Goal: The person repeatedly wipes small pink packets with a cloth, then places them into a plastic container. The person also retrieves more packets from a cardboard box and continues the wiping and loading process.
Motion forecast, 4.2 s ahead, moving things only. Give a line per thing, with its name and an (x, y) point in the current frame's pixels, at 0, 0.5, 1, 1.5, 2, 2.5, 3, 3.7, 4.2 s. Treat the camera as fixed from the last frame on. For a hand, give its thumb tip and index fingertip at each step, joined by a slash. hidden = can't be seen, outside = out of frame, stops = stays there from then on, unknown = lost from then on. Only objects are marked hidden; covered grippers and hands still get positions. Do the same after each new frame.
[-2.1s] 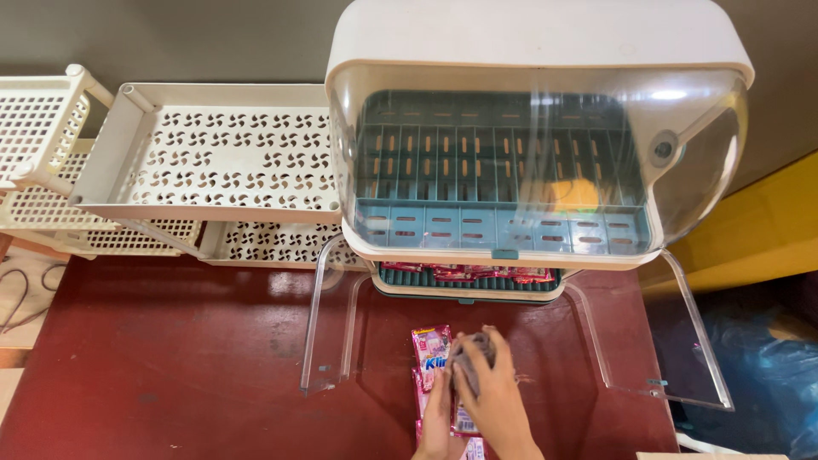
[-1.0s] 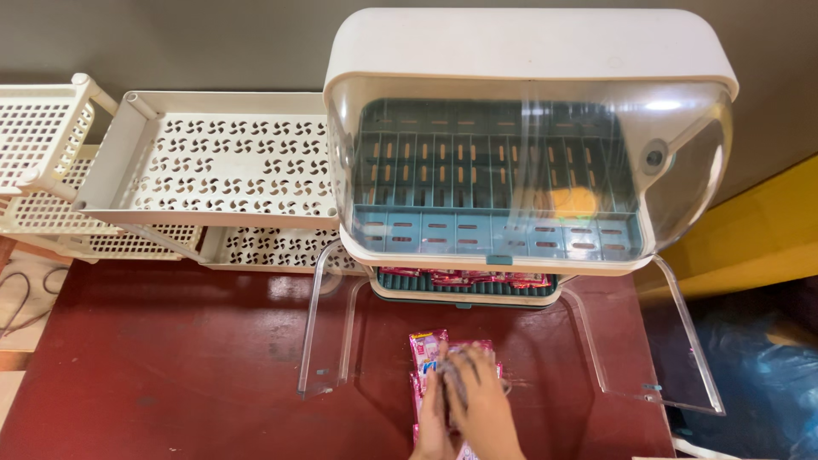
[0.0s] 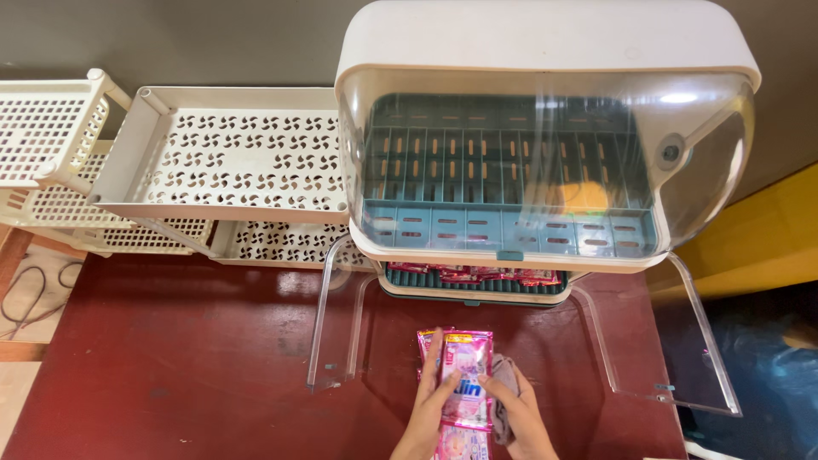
grey-purple cloth: (504, 387) (468, 366) (462, 360) (443, 360) (465, 355) (470, 350) (472, 351) (454, 362) (509, 377)
pink Klin packet: (467, 379) (457, 390) (451, 388) (454, 375) (450, 385) (458, 393) (457, 394) (453, 390) (440, 381)
left hand: (456, 377)/(441, 337) (444, 370)/(459, 344) (443, 371)/(457, 345) (420, 365)/(456, 355) (426, 366)/(445, 338) (430, 370)/(449, 342) (430, 370)/(450, 344) (429, 376)/(444, 350) (431, 377)/(414, 340)
right hand: (487, 381)/(487, 361) (454, 381)/(472, 346) (454, 376)/(456, 342) (434, 389)/(429, 361) (460, 379)/(461, 355) (461, 369)/(465, 345) (461, 374)/(464, 349) (444, 387)/(444, 361) (490, 391)/(501, 364)

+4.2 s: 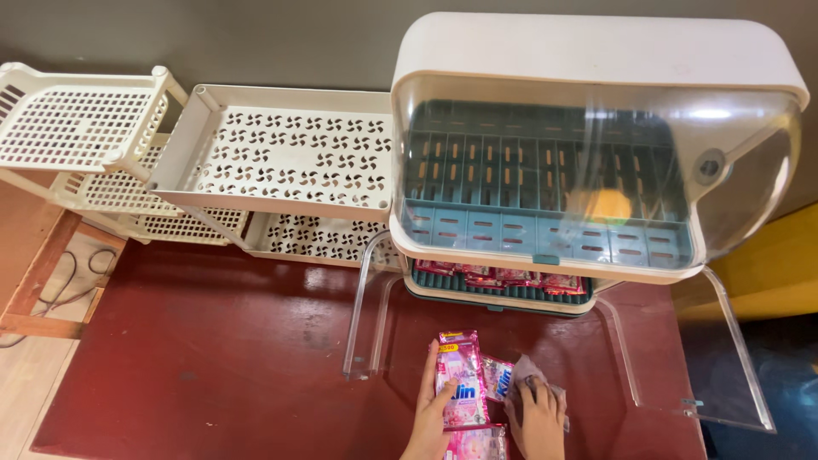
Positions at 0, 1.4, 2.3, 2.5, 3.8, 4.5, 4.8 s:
grey-purple cloth: (528, 387) (532, 391) (532, 391) (532, 391) (552, 382) (480, 391) (492, 389)
pink Klin packet: (461, 386) (463, 315) hidden hidden hidden hidden hidden
pink Klin packet: (458, 339) (458, 339) (447, 341) (452, 349) (496, 401) (510, 375) (507, 381)
left hand: (453, 381)/(436, 344) (450, 327)/(447, 303) (441, 351)/(440, 317) (444, 372)/(440, 340) (497, 427)/(474, 360) (471, 380)/(473, 345) (463, 373)/(474, 345)
right hand: (508, 401)/(520, 374) (481, 335)/(490, 313) (463, 341)/(464, 318) (470, 367)/(475, 341) (542, 396)/(558, 367) (481, 424)/(479, 381) (490, 408)/(488, 381)

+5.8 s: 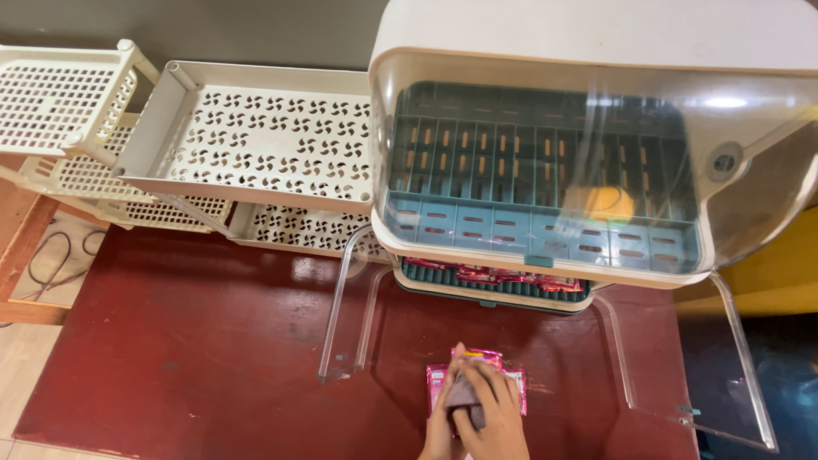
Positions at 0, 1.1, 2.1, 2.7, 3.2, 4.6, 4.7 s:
grey-purple cloth: (464, 392) (468, 379) (444, 390) (465, 381) (454, 385) (440, 382) (436, 389)
pink Klin packet: (476, 386) (459, 395) (454, 376) (455, 405) (461, 386) (447, 368) (444, 367)
left hand: (449, 374)/(460, 346) (445, 380)/(457, 346) (420, 370)/(429, 337) (437, 377)/(457, 348) (430, 373)/(446, 342) (413, 364)/(422, 331) (410, 364)/(418, 330)
right hand: (460, 409)/(463, 368) (462, 383)/(465, 352) (430, 411)/(436, 389) (463, 378)/(465, 348) (444, 393)/(451, 368) (436, 389)/(438, 367) (430, 399)/(431, 375)

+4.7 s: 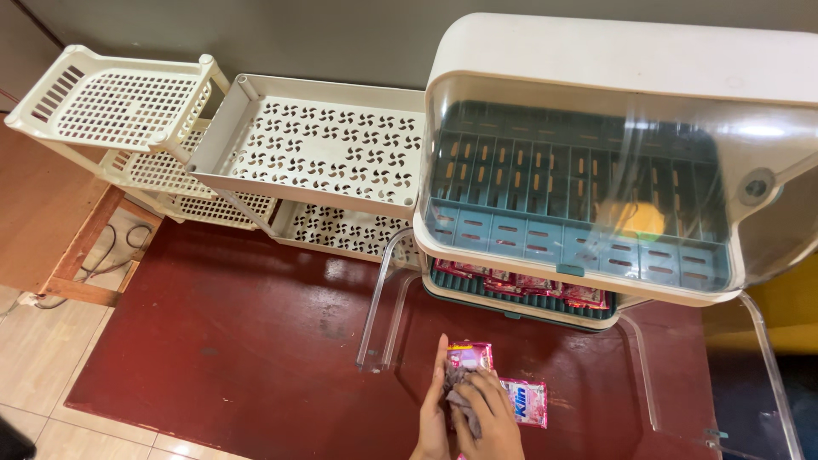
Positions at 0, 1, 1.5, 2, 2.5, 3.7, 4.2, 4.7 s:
grey-purple cloth: (461, 396) (507, 383) (517, 378) (455, 392) (464, 389) (488, 387) (517, 367) (555, 387)
pink Klin packet: (470, 376) (491, 391) (474, 384) (468, 372) (475, 386) (474, 406) (487, 398) (479, 360)
left hand: (438, 368)/(447, 337) (467, 380)/(450, 343) (466, 382)/(459, 342) (438, 368)/(448, 336) (440, 376)/(456, 347) (449, 385)/(464, 356) (465, 377)/(477, 350) (461, 349)/(468, 327)
right hand: (455, 406)/(457, 382) (495, 383)/(505, 357) (496, 382)/(518, 359) (446, 416)/(454, 370) (459, 404)/(467, 369) (484, 388)/(494, 368) (514, 374)/(526, 355) (492, 380)/(496, 363)

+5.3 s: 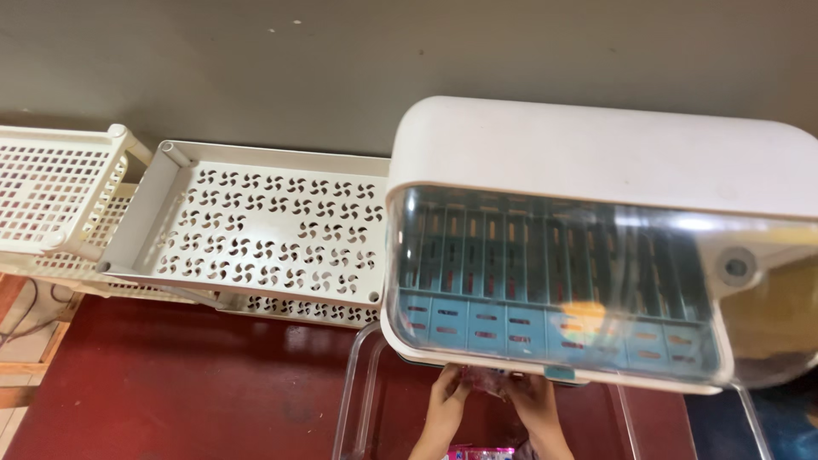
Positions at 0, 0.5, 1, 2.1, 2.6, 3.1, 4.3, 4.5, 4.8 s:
grey-purple cloth: (527, 452) (527, 452) (527, 452) (527, 452) (527, 452) (527, 452) outside outside outside
pink Klin packet: (492, 454) (492, 454) (492, 454) (492, 454) (492, 454) outside outside outside outside
left hand: (469, 380)/(471, 361) (455, 374)/(453, 358) (449, 372)/(449, 360) outside outside outside outside/(475, 440) outside/(473, 441) outside/(456, 437)
right hand: (503, 378)/(505, 364) (492, 363)/(495, 358) (475, 370)/(479, 362) outside outside/(495, 459) outside/(509, 445) outside outside/(523, 454) outside

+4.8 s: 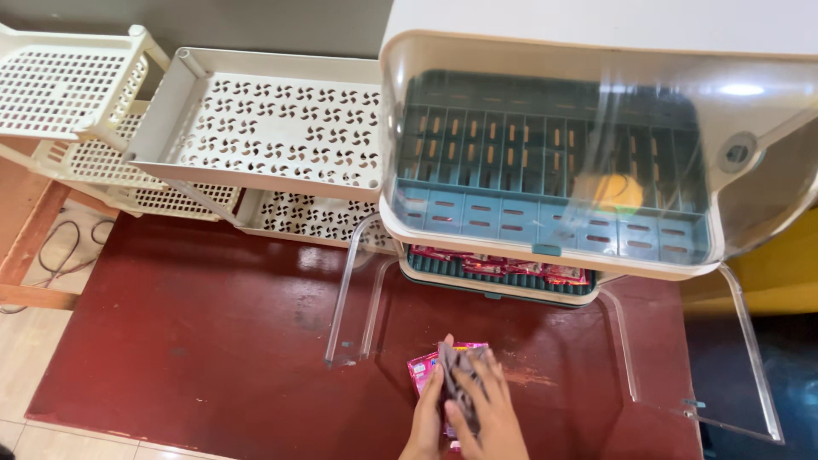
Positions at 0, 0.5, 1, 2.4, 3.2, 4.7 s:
pink Klin packet: (463, 390) (456, 407) (451, 410) (456, 415) (457, 413) (445, 420)
right hand: (454, 405)/(457, 371) (454, 389)/(482, 356) (452, 403)/(453, 364) (462, 384)/(468, 362) (460, 400)/(467, 377) (450, 392)/(458, 370)

